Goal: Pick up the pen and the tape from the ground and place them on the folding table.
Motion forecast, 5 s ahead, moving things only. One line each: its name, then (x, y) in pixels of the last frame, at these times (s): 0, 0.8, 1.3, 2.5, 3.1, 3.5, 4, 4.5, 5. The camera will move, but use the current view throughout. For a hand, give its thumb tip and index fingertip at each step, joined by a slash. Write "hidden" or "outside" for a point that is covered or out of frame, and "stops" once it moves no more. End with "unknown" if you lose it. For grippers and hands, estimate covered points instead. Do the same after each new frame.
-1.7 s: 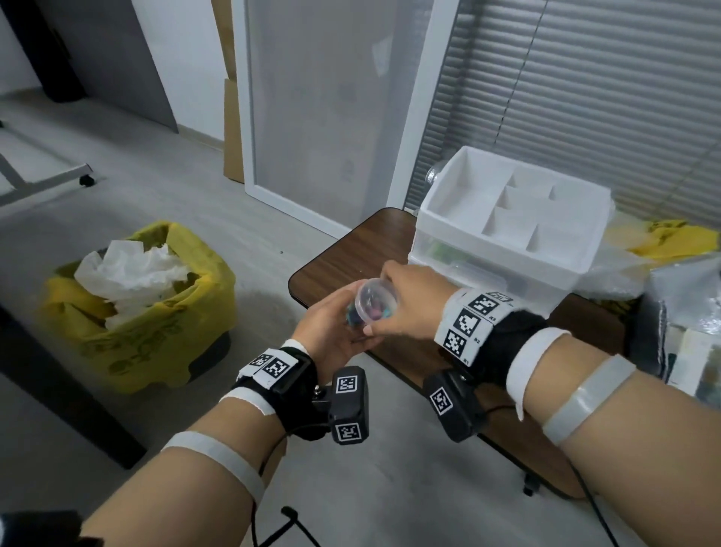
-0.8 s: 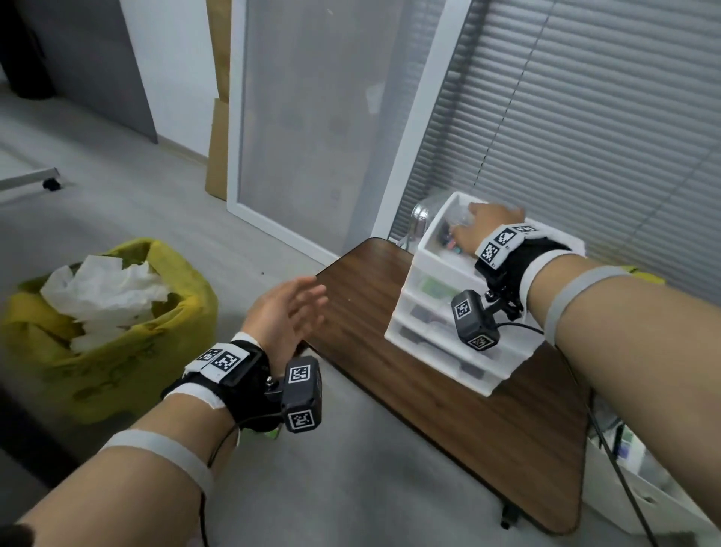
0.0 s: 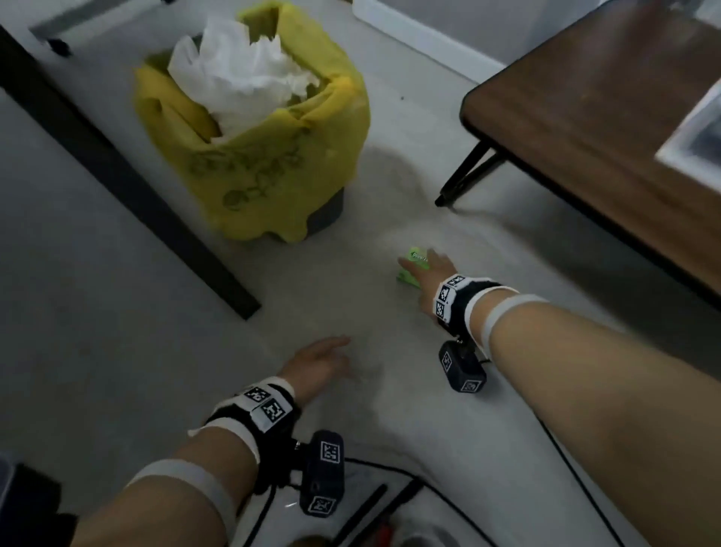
small green packet: (412, 267) (435, 338) hidden outside outside (412, 509) (476, 489) outside outside
bunch of blue, pink and black pens: hidden hidden (320, 314) (262, 530) (276, 479) (322, 473) (358, 487) outside outside
bunch of red and black markers: hidden outside outside outside outside outside (393, 523) outside outside
left hand: (344, 361)/(350, 341) (334, 407)/(336, 388) (328, 333)/(337, 341) outside (267, 517)/(254, 484) (307, 496)/(302, 482) (368, 507)/(349, 516) outside outside
right hand: (420, 304)/(401, 262) (444, 376)/(430, 317) (393, 473)/(359, 453) outside outside/(341, 531) outside/(352, 530) (428, 530)/(402, 512) outside outside

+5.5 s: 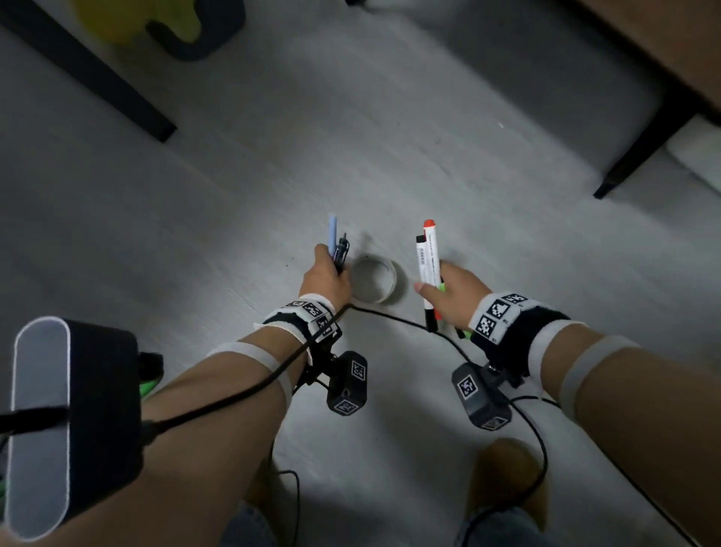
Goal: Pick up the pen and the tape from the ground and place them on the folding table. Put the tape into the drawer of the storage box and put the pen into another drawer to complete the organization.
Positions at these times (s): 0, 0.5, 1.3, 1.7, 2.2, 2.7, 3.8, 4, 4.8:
small green packet: (443, 289) (521, 280) hidden hidden outside hidden outside outside hidden
roll of clear tape: (373, 279) (376, 237) hidden outside outside outside outside stops
bunch of blue, pink and black pens: (338, 248) (341, 184) hidden hidden outside outside outside outside hidden
bunch of red and black markers: (429, 271) (484, 208) hidden hidden hidden outside outside outside outside
left hand: (348, 262)/(334, 261) (350, 233)/(345, 224) unknown
right hand: (415, 282)/(422, 277) (451, 220)/(449, 232) unknown

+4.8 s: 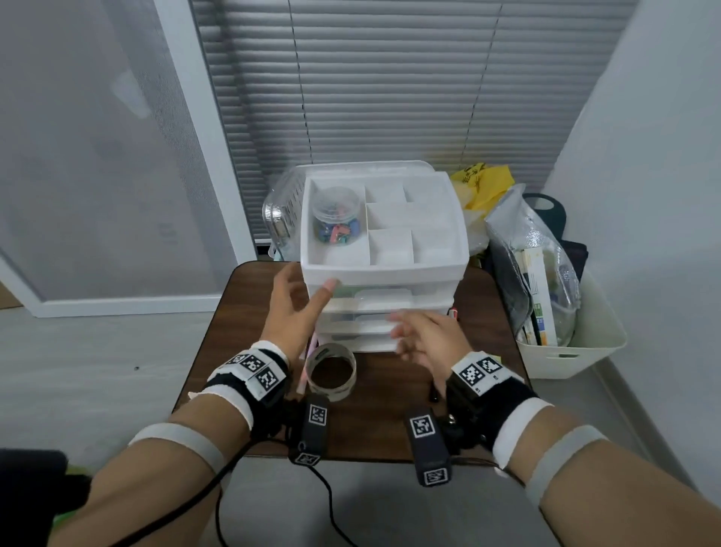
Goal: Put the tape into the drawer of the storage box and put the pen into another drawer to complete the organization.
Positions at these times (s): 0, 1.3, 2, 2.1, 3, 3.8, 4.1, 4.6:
roll of clear tape: (331, 371) (333, 379) (268, 271) (301, 263) (388, 310) hidden hidden hidden
clear plastic drawer: (381, 324) (380, 328) (380, 328) (380, 328) (390, 337) (375, 326) (379, 313) (379, 313)
clear plastic drawer: (383, 298) (383, 298) (383, 298) (383, 298) (383, 298) (383, 298) (383, 298) (377, 329)
left hand: (329, 283)/(304, 263) (312, 374)/(307, 368) (236, 267)/(236, 273) (266, 262)/(267, 263) (354, 287)/(295, 244) (333, 290)/(306, 261) (337, 285)/(311, 256) (339, 281)/(314, 255)
right hand: (402, 313)/(392, 320) (478, 385)/(476, 382) (469, 347)/(467, 350) (473, 316)/(467, 330) (434, 346)/(473, 302) (421, 296)/(448, 264) (408, 331)/(412, 343) (381, 329)/(376, 345)

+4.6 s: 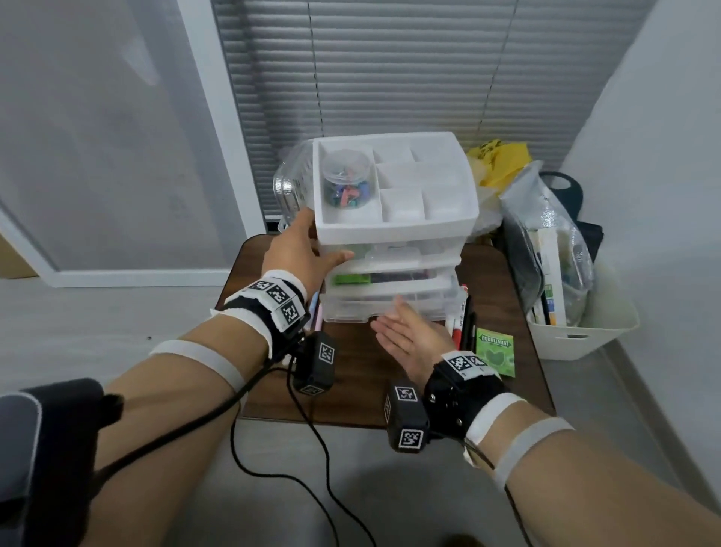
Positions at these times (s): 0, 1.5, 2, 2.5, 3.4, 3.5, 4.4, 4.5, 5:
small green packet: (495, 352) (394, 284) (397, 277) (397, 277) hidden hidden hidden hidden hidden
bunch of red and black markers: (463, 324) (463, 324) (463, 324) (463, 324) (463, 324) (463, 324) (462, 334) (465, 328) (484, 298)
clear plastic drawer: (391, 295) (384, 304) (394, 300) (395, 291) (392, 254) stops
clear plastic drawer: hidden hidden hidden hidden (388, 305) (389, 313) (387, 328) stops
left hand: (352, 250)/(327, 223) (361, 326)/(327, 247) (365, 317)/(335, 260) (353, 305)/(331, 263) (347, 283)/(330, 257) (347, 282)/(331, 256) (322, 331)/(286, 308) (323, 327)/(291, 306) (301, 331)/(290, 322)
right hand: (393, 300)/(387, 316) (409, 292)/(410, 285) (428, 312)/(449, 238) (432, 299)/(445, 248) (390, 298)/(380, 311) (392, 306)/(380, 321) (450, 326)/(495, 309) (449, 327)/(493, 309) (477, 322)/(487, 312)

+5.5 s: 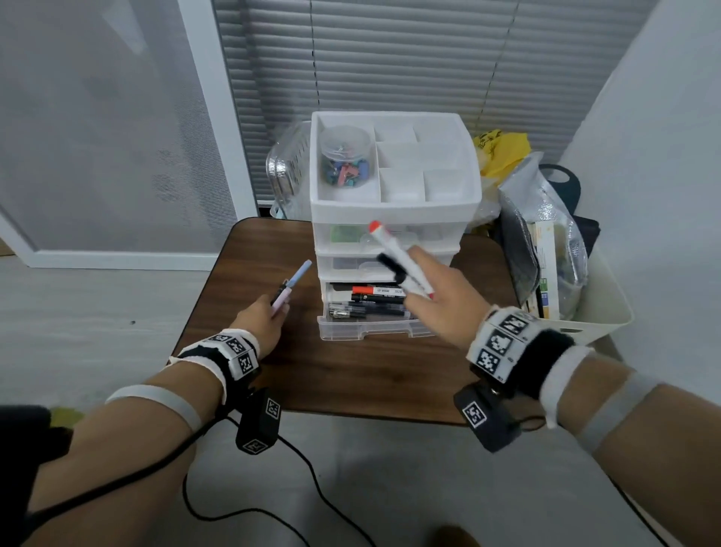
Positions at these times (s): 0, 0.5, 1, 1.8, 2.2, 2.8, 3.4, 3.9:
bunch of blue, pink and black pens: (287, 289) (269, 277) (284, 270) (392, 299) (416, 302) (392, 304) hidden hidden
bunch of red and black markers: (401, 262) (328, 296) (371, 296) (395, 298) (409, 299) (409, 299) (409, 299) hidden
clear plastic drawer: (374, 316) (374, 316) (374, 316) (374, 316) (374, 316) (386, 311) (382, 296) (380, 296)
left hand: (287, 302)/(277, 313) (274, 290)/(275, 292) (289, 284)/(293, 282) (362, 310)/(379, 285) (406, 308)/(401, 285) (366, 336)/(324, 283) (352, 300)/(325, 257) (340, 302)/(312, 268)
right hand: (404, 293)/(395, 275) (358, 300)/(344, 290) (397, 303)/(385, 292) (405, 315)/(401, 286) (441, 313)/(456, 287) (423, 328)/(465, 273) (419, 298)/(435, 264) (420, 299)/(438, 284)

